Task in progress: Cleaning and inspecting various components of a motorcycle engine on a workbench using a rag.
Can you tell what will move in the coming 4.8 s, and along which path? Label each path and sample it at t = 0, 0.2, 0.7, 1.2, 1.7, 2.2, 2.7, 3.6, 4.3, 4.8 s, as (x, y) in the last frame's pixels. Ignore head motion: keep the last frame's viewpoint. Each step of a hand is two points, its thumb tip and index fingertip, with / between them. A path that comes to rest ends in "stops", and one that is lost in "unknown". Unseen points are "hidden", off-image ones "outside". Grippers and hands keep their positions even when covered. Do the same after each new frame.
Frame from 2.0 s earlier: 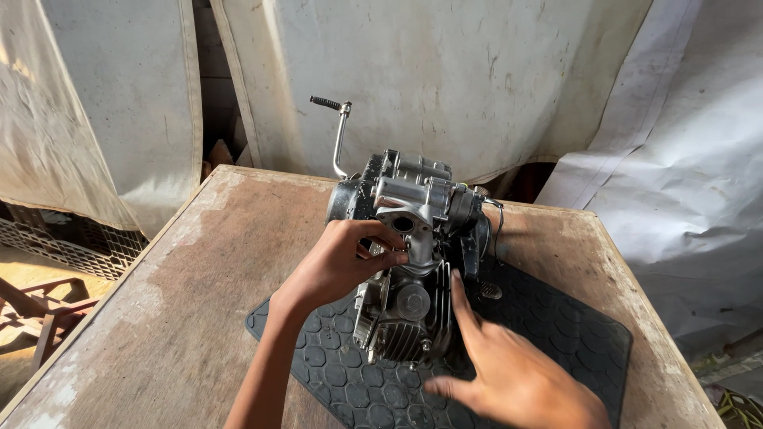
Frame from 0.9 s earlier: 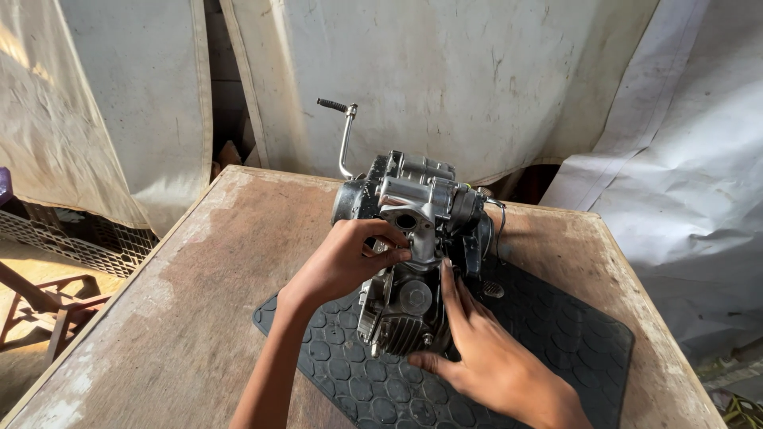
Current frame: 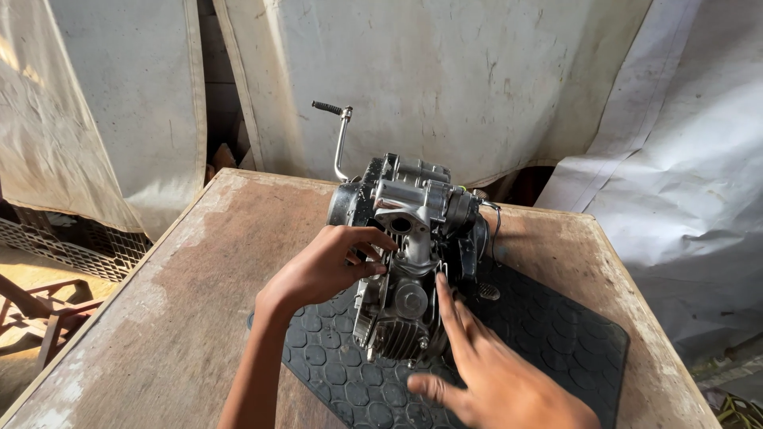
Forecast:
olive green rag: (439, 337) (439, 330) (443, 335) (445, 338) (438, 339) (458, 320) (478, 302) (422, 332) (386, 267) (386, 254)
left hand: (380, 273)/(395, 248) (380, 273)/(394, 249) (379, 273)/(395, 248) (362, 273)/(376, 256) (374, 259)/(383, 244) (396, 241)/(396, 240) (398, 241)/(393, 244) (415, 323)/(428, 294) (374, 282)/(363, 276) (380, 271)/(374, 284)
right hand: (414, 379)/(445, 280) (409, 349)/(442, 265) (416, 364)/(446, 273) (435, 390)/(456, 286) (425, 400)/(446, 291) (436, 369)/(452, 266) (447, 338)/(443, 262) (464, 304)/(474, 242) (447, 320)/(440, 260) (437, 325)/(432, 264)

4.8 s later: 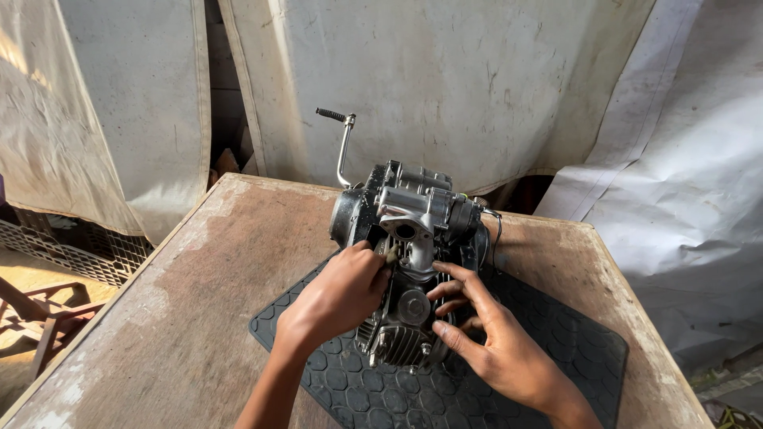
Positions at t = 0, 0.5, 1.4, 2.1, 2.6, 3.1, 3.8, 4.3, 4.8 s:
olive green rag: (387, 260) (386, 279) (359, 328) (398, 256) (393, 256) (385, 265) (383, 265) stops
left hand: (382, 277)/(376, 290) (381, 292)/(373, 307) (361, 278)/(363, 290) (408, 264)/(381, 235) (393, 274)/(399, 273) (394, 290)/(392, 277) (405, 297)/(400, 252) (413, 291)/(411, 265) (409, 289)/(410, 271)
right hand: (438, 331)/(433, 270) (430, 341)/(426, 272) (412, 349)/(419, 273) (417, 349)/(421, 276) (424, 339)/(457, 262) (426, 337)/(456, 268) (428, 333)/(455, 274) stops

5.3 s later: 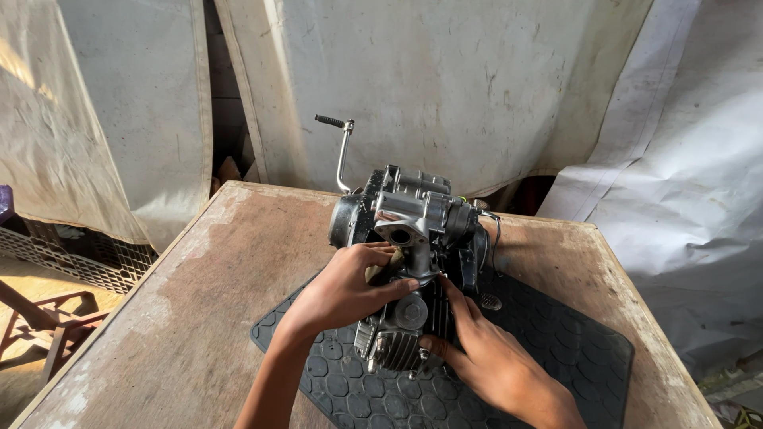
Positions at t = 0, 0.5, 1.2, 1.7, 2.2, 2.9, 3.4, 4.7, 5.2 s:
olive green rag: (386, 265) (388, 263) (375, 270) (372, 273) (381, 267) (383, 303) (379, 301) (360, 308) (452, 306)
left hand: (415, 289)/(397, 263) (412, 289)/(401, 273) (396, 299)/(393, 274) (381, 294)/(383, 287) (385, 280)/(385, 281) (397, 295)/(389, 269) (395, 282)/(391, 262) (376, 286)/(369, 269) (462, 296)/(436, 280)
right hand: (430, 345)/(446, 278) (426, 342)/(449, 279) (425, 343)/(449, 280) (425, 344)/(451, 282) (426, 342)/(448, 281) (427, 341)/(446, 281) (426, 339)/(445, 278) (442, 325)/(453, 290) (460, 324)/(454, 290)

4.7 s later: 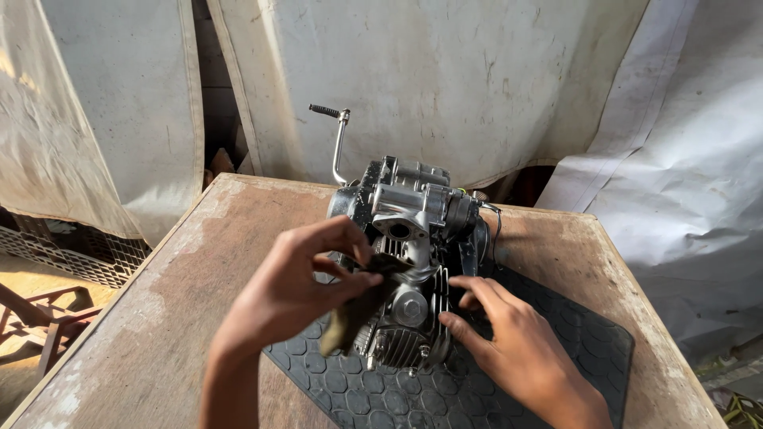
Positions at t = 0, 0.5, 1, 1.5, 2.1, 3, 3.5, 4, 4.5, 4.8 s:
olive green rag: (360, 305) (454, 301) (487, 259) (455, 252) (463, 263) (454, 281) (454, 294) (448, 304) (446, 318) (448, 293)
left hand: (375, 282)/(368, 265) (465, 292)/(438, 276) (406, 234)/(393, 232) (397, 234)/(372, 200) (407, 244)/(386, 232) (402, 275)/(393, 238) (410, 255)/(387, 203) (401, 236)/(389, 222) (383, 240)/(389, 211) (390, 237)/(392, 217)
right hand: (444, 320)/(455, 284) (462, 319)/(456, 284) (495, 262)/(497, 240) (455, 281)/(452, 265) (448, 288)/(446, 262) (416, 312)/(430, 264) (427, 302)/(440, 261) (448, 323)/(434, 274) (434, 358)/(455, 296) (427, 316)/(457, 261)

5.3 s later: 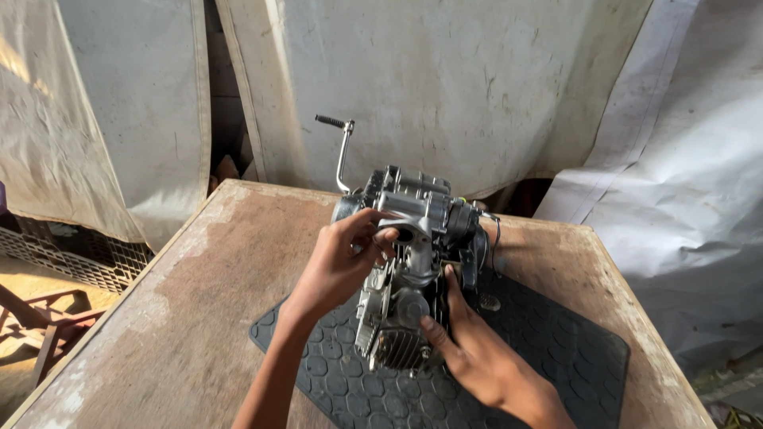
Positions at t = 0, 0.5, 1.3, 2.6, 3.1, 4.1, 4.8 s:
left hand: (397, 241)/(397, 232) (392, 235)/(384, 261) (392, 239)/(390, 246) (391, 237)/(381, 267) (390, 235)/(385, 265) (385, 258)/(381, 258) (361, 258)/(343, 235)
right hand: (427, 319)/(449, 265) (411, 336)/(446, 270) (417, 361)/(449, 276) (419, 364)/(453, 291) (421, 353)/(453, 299) (411, 385)/(448, 299) (419, 369)/(451, 292)

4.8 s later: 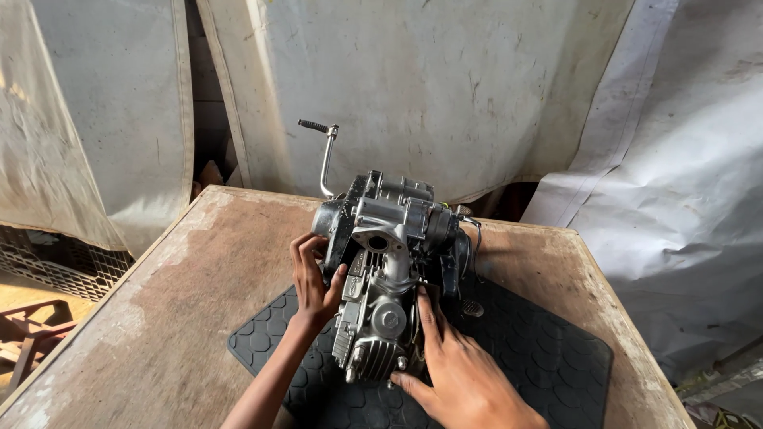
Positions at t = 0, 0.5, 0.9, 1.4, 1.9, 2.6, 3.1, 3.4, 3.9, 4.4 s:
olive green rag: (430, 304) (425, 329) (430, 302) (432, 306) (428, 345) (426, 348) (429, 315) (435, 322) (448, 336) (405, 313)
motorcycle engine: (389, 262) (391, 261) (392, 261) (389, 259) (390, 262) (389, 268) (388, 277) stops
left hand: (342, 263)/(325, 240) (341, 269)/(321, 250) (336, 275)/(327, 247) (381, 263)/(371, 193) (404, 278)/(392, 272) (404, 290)/(387, 294) (405, 309)/(396, 303) (404, 326)/(399, 291) (380, 321)/(387, 279) (379, 270)/(379, 237)
right hand: (399, 375)/(432, 298) (396, 393)/(426, 306) (398, 377)/(433, 290) (399, 383)/(433, 300) (401, 416)/(433, 309) (404, 415)/(432, 321) (423, 395)/(428, 316) (434, 400)/(429, 321) (474, 365)/(439, 314) (394, 337)/(408, 274)

